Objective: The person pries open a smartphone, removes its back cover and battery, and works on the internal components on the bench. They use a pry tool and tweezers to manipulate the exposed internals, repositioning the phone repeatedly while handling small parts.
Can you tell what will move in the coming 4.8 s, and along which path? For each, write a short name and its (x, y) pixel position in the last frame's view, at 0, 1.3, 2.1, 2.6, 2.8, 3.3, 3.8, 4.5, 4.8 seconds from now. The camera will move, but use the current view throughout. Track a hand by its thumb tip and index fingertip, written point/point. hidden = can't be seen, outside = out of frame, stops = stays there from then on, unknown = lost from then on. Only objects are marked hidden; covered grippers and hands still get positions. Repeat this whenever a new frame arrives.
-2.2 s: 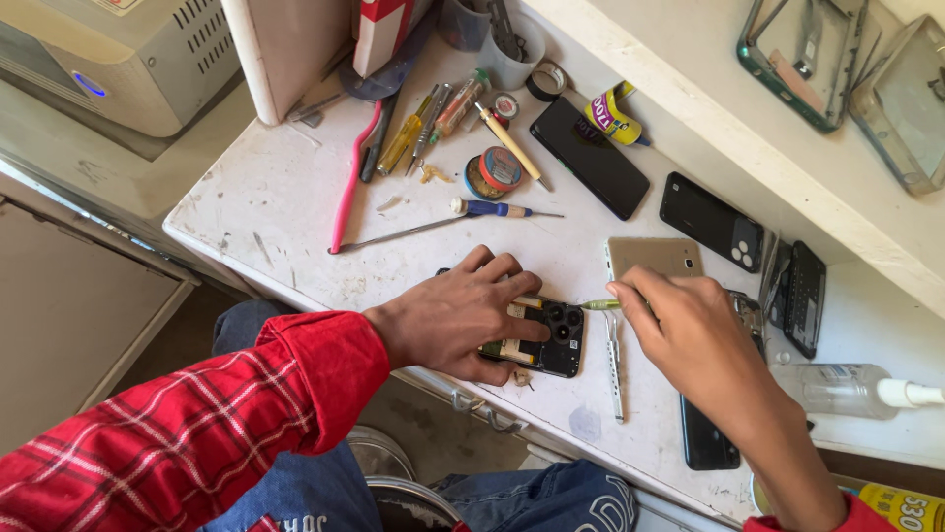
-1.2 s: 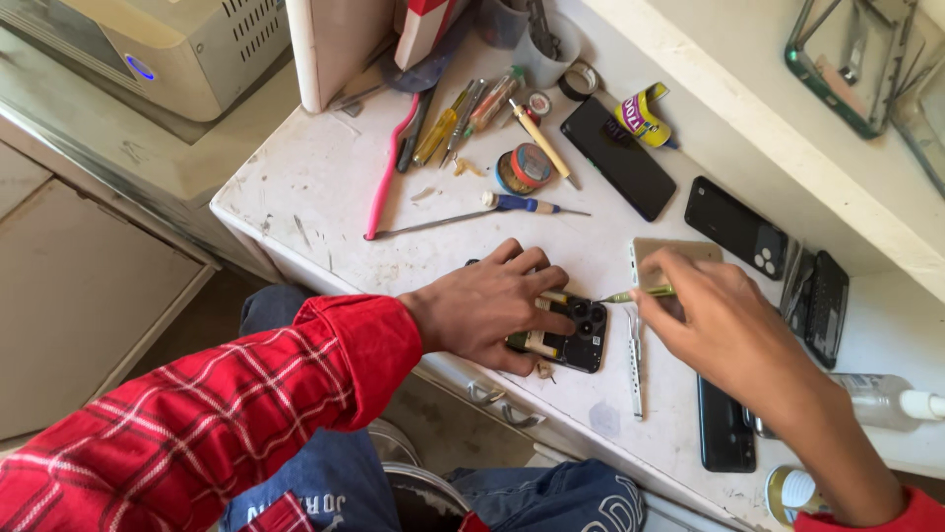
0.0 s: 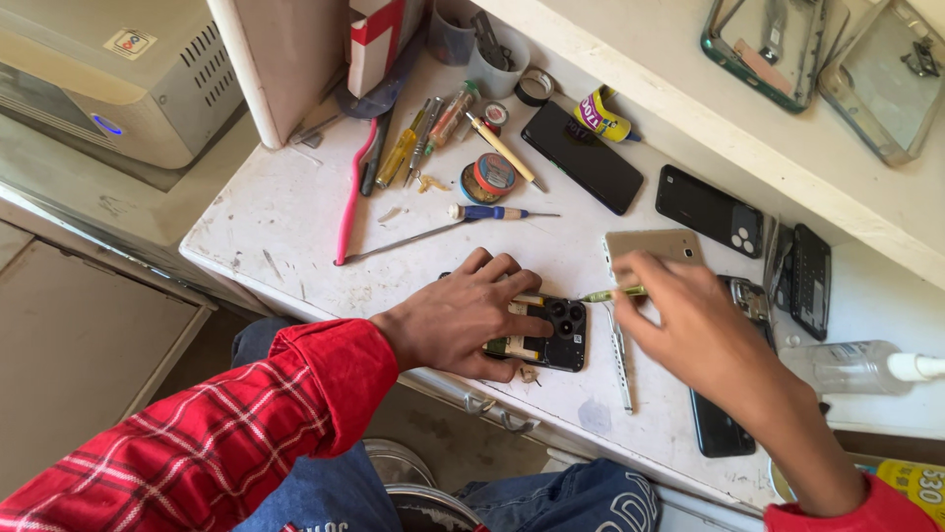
left hand: (512, 374)/(546, 333) (513, 373)/(549, 311) (506, 319)/(508, 277) (508, 313)/(516, 288) (505, 325)/(515, 299) (508, 334)/(518, 299) (507, 339)/(521, 300) (510, 339)/(519, 296) (515, 361)/(528, 282)
right hand: (614, 298)/(618, 272) (620, 290)/(625, 279) (619, 294)/(625, 293) (607, 303)/(617, 291) (612, 296)/(621, 292) (609, 296)/(624, 278) (618, 303)/(619, 285) (611, 310)/(613, 289) (615, 294)/(621, 273)

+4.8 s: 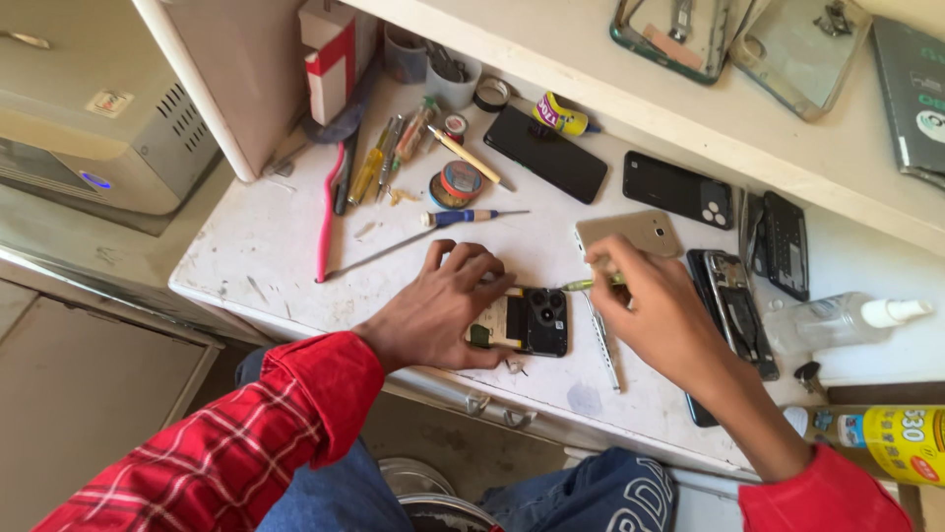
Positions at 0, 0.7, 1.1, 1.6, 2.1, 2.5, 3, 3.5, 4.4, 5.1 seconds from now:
green precision screwdriver: (600, 282) (582, 276) (580, 279) (616, 322) (645, 357) (645, 355) (649, 347) (668, 363) stops
double-ended metal pry tool: (381, 253) (381, 253) (381, 253) (381, 253) (381, 253) (381, 253) (381, 253) (381, 253) (665, 446) (658, 395)
left hand: (503, 355)/(507, 278) (494, 315)/(510, 285) (491, 306)/(510, 281) (499, 321)/(516, 270) (509, 332)/(512, 291) (519, 313)/(509, 295) (520, 310)/(514, 302) (523, 307)/(512, 281) (520, 305)/(508, 299) (515, 301)/(498, 300)
right hand: (586, 278)/(589, 257) (581, 272)/(589, 262) (581, 291)/(576, 281) (584, 303)/(579, 293) (656, 377)/(665, 371) (649, 376)/(656, 371) (630, 346)/(650, 336) (398, 227)/(390, 229) (633, 457)/(633, 444) (626, 384)/(638, 365)

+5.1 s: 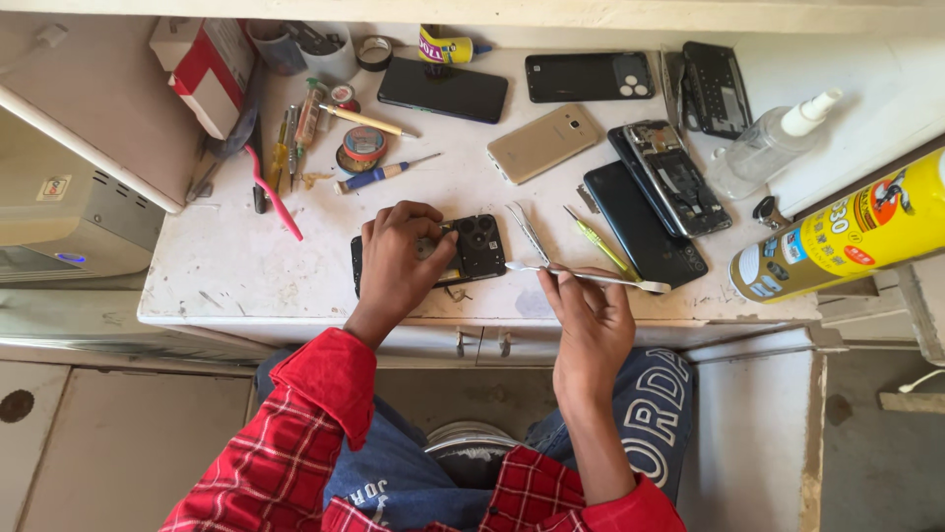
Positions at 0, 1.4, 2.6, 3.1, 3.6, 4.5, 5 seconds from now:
black motherboard cover with camera lenses: (478, 245) (478, 245) (474, 235) (461, 224) stops
left hand: (451, 239)/(438, 243) (452, 239)/(443, 244) (456, 220)/(442, 215) (443, 203)/(431, 201) (441, 202)/(433, 199) (441, 207)/(438, 199) (444, 213)/(438, 209)

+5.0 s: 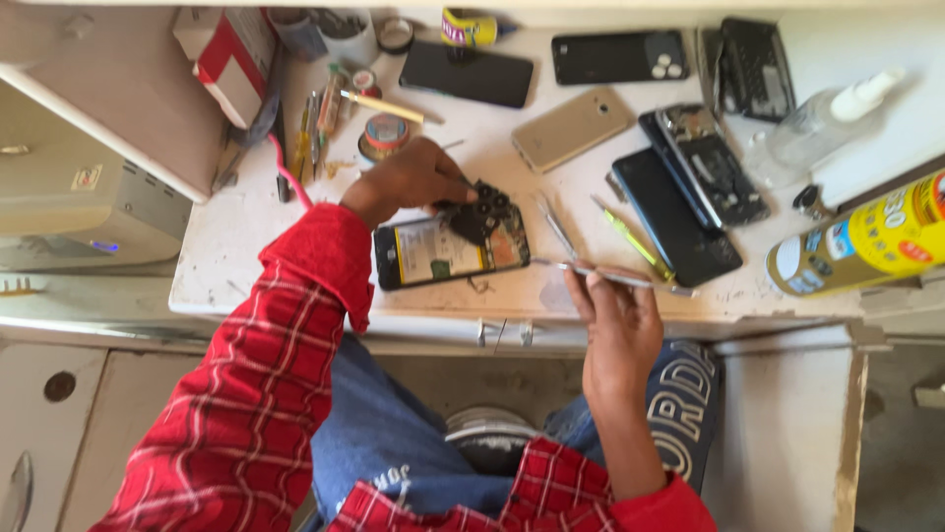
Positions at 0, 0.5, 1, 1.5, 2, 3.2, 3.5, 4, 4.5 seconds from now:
double-ended metal pry tool: (614, 276) (613, 276) (614, 276) (613, 286) (616, 299) (611, 303) stops
black motherboard cover with camera lenses: (480, 213) (478, 211) (490, 185) (566, 73) hidden hidden hidden hidden hidden
left hand: (466, 200)/(459, 195) (462, 198)/(462, 191) (477, 171)/(475, 168) (561, 32)/(558, 35) (596, 27)/outside (599, 66)/(605, 51) (599, 41)/outside (589, 41)/(606, 2) (599, 34)/outside
right hand: (594, 278)/(601, 264) (594, 278)/(600, 260) (596, 281)/(603, 259) (598, 287)/(601, 279) (593, 296)/(596, 286) (588, 299)/(590, 288) stops

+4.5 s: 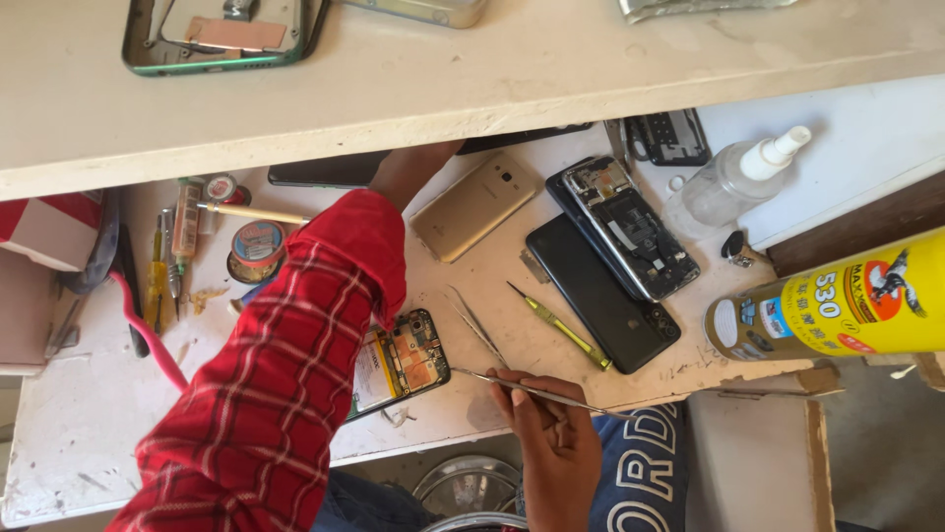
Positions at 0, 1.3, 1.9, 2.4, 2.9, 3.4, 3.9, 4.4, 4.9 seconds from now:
double-ended metal pry tool: (542, 393) (557, 373) (548, 380) (514, 376) (506, 374) (506, 376) (488, 341) (501, 338) (508, 335)
left hand: (488, 85)/(497, 43) (365, 415)/(326, 349) (368, 415)/(323, 360) (366, 416)/(309, 393) (371, 416)/(309, 401) (373, 414)/(312, 392) stops
right hand: (521, 394)/(523, 381) (539, 378)/(542, 353) (523, 379)/(526, 371) (490, 381)/(492, 368) (480, 379)/(480, 370) (468, 379)/(470, 368) (457, 357)/(459, 355) (481, 348)/(478, 348) (493, 343)/(489, 337)

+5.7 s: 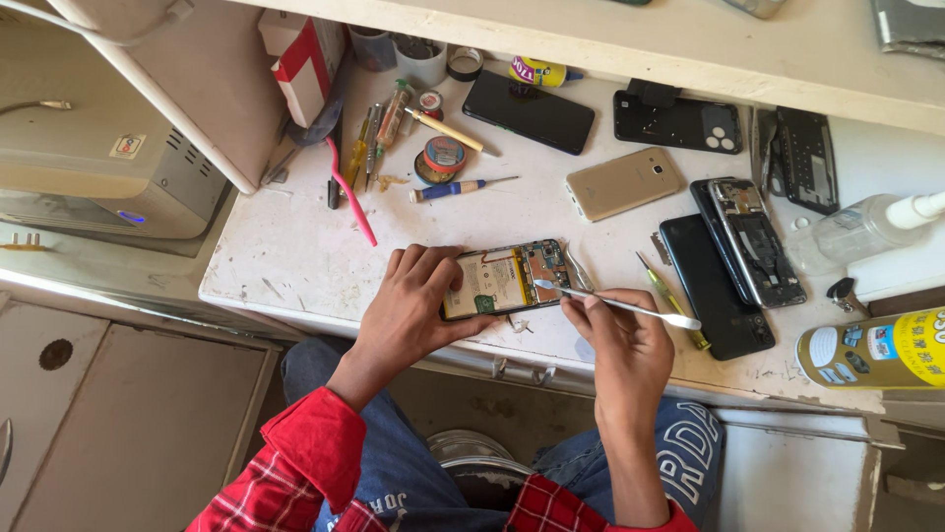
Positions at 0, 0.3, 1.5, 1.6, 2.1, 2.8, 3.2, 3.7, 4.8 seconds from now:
double-ended metal pry tool: (617, 303) (601, 309) (622, 282) (617, 281) (603, 284) (613, 272) (613, 269) (633, 275) (593, 281)
left hand: (493, 323)/(450, 287) (493, 323)/(451, 287) (495, 323)/(453, 288) (494, 323)/(452, 288) (493, 324)/(451, 288) (494, 322)/(451, 289) (495, 323)/(451, 288) (493, 323)/(454, 282) (496, 323)/(465, 275)
right hand: (592, 300)/(592, 298) (568, 303)/(571, 296) (598, 282)/(599, 281) (591, 279)/(593, 278) (567, 281)/(569, 280) (600, 273)/(599, 273) (596, 271)/(596, 273) (613, 278)/(615, 274) (569, 278)/(573, 274)

